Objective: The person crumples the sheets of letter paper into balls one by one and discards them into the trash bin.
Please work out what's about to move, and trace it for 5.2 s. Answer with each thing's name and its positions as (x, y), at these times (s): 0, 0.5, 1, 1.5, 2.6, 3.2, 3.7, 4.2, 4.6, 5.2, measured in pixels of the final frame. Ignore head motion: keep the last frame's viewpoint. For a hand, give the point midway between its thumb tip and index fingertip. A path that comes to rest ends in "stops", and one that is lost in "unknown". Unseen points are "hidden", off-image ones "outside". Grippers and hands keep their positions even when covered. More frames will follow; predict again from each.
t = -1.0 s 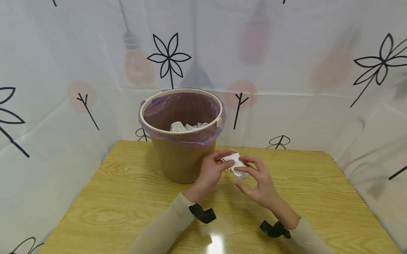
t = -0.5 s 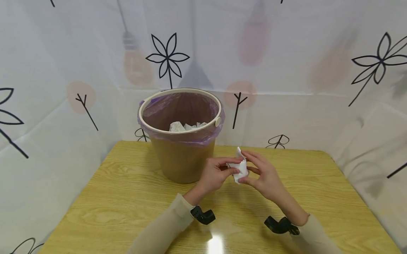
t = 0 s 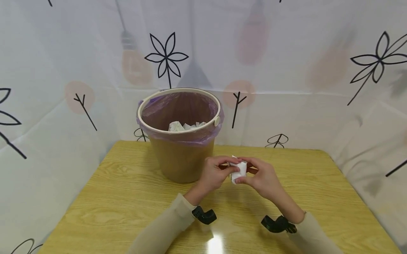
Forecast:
crumpled white paper: (238, 171) (239, 167) (239, 166) (238, 166) (238, 169) (242, 169) (241, 170) (248, 167) (256, 164) (259, 157)
left hand: (246, 167) (247, 167) (248, 165) (247, 168) (242, 168) (242, 169) (236, 169) (208, 172) (174, 162) (139, 128)
right hand: (242, 171) (247, 170) (251, 169) (249, 169) (248, 174) (244, 171) (244, 172) (252, 167) (260, 163) (263, 155)

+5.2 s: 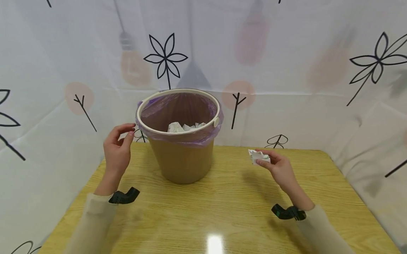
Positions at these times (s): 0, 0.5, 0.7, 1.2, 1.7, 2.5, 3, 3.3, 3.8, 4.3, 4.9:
crumpled white paper: (259, 157) (259, 142) (257, 138) (251, 123) (244, 107) (216, 94) (202, 106) (201, 113) (193, 115) (189, 127) (189, 127)
left hand: (138, 129) (145, 119) stops
right hand: (262, 156) (263, 142) (261, 137) (255, 123) (249, 106) (220, 94) (206, 107) (202, 114) (194, 116) (194, 113) (206, 108)

